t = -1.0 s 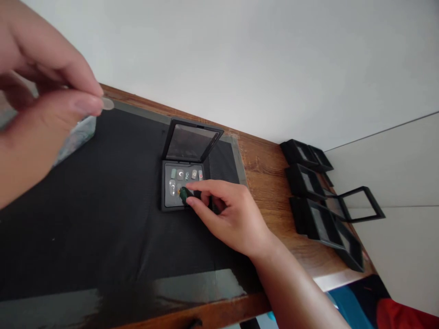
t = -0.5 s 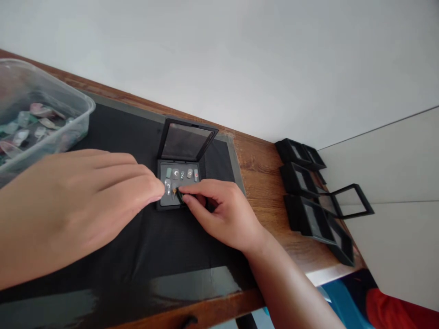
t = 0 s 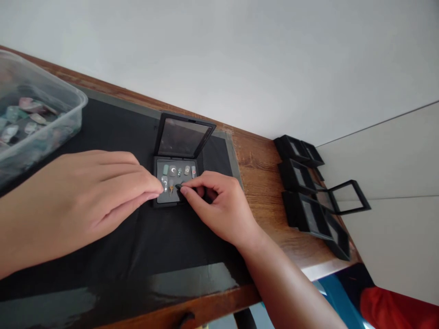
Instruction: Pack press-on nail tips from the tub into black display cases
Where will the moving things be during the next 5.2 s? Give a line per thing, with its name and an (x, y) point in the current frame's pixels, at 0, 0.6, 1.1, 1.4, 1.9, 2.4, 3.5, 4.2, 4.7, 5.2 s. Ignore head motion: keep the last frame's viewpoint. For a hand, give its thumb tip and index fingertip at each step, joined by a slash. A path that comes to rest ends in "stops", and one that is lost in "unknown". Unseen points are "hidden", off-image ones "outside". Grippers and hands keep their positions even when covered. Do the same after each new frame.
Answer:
left hand: (150, 191)/(154, 191) (143, 194)/(158, 194) (143, 191)/(157, 192) (143, 191)/(158, 189) (142, 187)/(163, 185) (149, 181)/(162, 187) (148, 178)/(159, 183) (148, 184)/(161, 193) (139, 217)/(156, 221) (140, 226)/(163, 227)
right hand: (184, 186)/(179, 192) (185, 181)/(187, 187) (184, 191)/(184, 193) (191, 189)/(188, 196) (183, 189)/(176, 190) (182, 199)/(180, 184) (183, 195)/(182, 191) (179, 196)/(179, 194) (165, 215)/(165, 211) (162, 223)/(160, 222)

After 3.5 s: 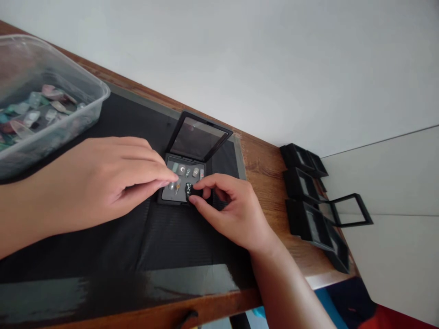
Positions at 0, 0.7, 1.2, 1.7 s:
left hand: (164, 175)/(173, 181) (164, 181)/(174, 191) (158, 213)/(170, 218) (158, 222)/(177, 225)
right hand: (193, 195)/(191, 191) (190, 195)/(190, 194) (178, 214)/(179, 209) (175, 221)/(173, 220)

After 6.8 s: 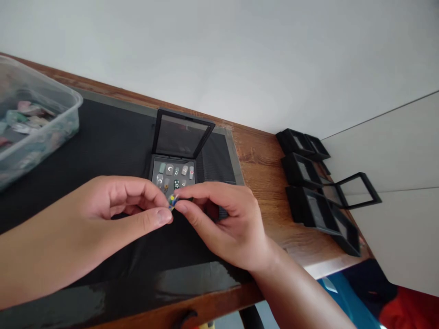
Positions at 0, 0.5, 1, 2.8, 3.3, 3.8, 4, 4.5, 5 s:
blue and yellow nail tip: (173, 199) (170, 200) (172, 204) (171, 210) (172, 216) (177, 207) (178, 204) (189, 201) (194, 188)
right hand: (172, 204)/(171, 200) (166, 216)/(167, 191) (164, 220)/(169, 194) (165, 223)/(170, 202) (169, 226)/(176, 228) (168, 225)/(182, 217) (171, 214)/(185, 213) (186, 203)/(197, 206) (198, 185)/(199, 192)

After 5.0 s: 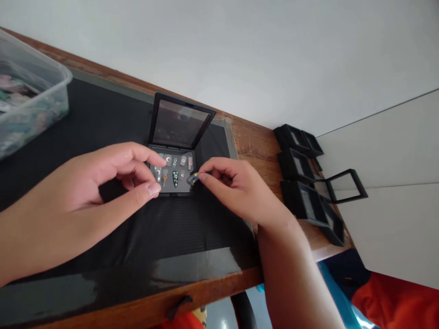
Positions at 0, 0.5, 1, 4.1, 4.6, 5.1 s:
right hand: (197, 175)/(198, 183) (194, 175)/(196, 184) (176, 187)/(187, 180) unknown

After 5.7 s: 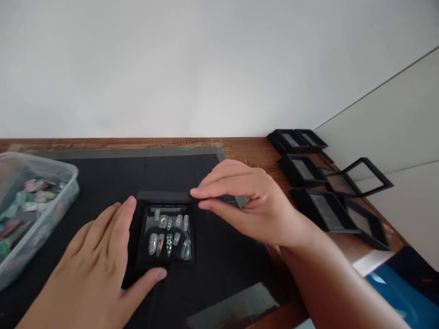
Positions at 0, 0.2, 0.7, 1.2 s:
left hand: (156, 263)/(131, 201) (156, 266)/(132, 202) (161, 280)/(139, 203) (146, 263)/(146, 207)
right hand: (197, 203)/(190, 200) (198, 254)/(187, 244) (193, 256)/(182, 264) (184, 261)/(167, 185)

